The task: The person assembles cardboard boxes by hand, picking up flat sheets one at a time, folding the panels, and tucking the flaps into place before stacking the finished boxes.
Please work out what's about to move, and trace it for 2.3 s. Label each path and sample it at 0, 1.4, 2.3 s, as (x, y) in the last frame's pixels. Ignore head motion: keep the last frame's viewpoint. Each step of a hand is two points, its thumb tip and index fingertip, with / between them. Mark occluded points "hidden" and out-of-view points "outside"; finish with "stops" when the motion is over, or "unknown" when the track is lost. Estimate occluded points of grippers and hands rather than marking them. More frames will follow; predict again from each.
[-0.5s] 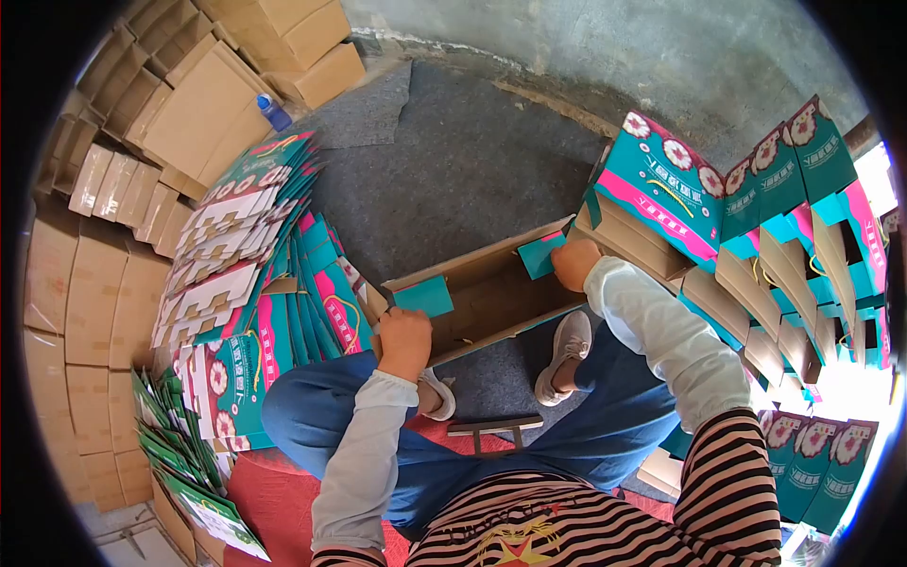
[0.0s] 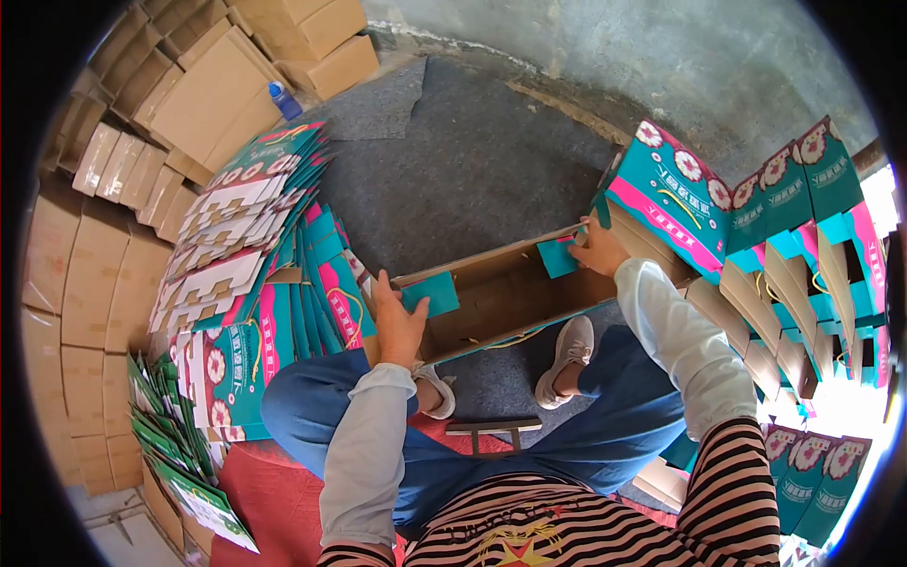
left hand: (420, 299)/(382, 271) (431, 316)/(427, 270) (452, 323)/(436, 307)
right hand: (574, 246)/(582, 223) (552, 287)/(537, 240) (533, 287)/(518, 247)

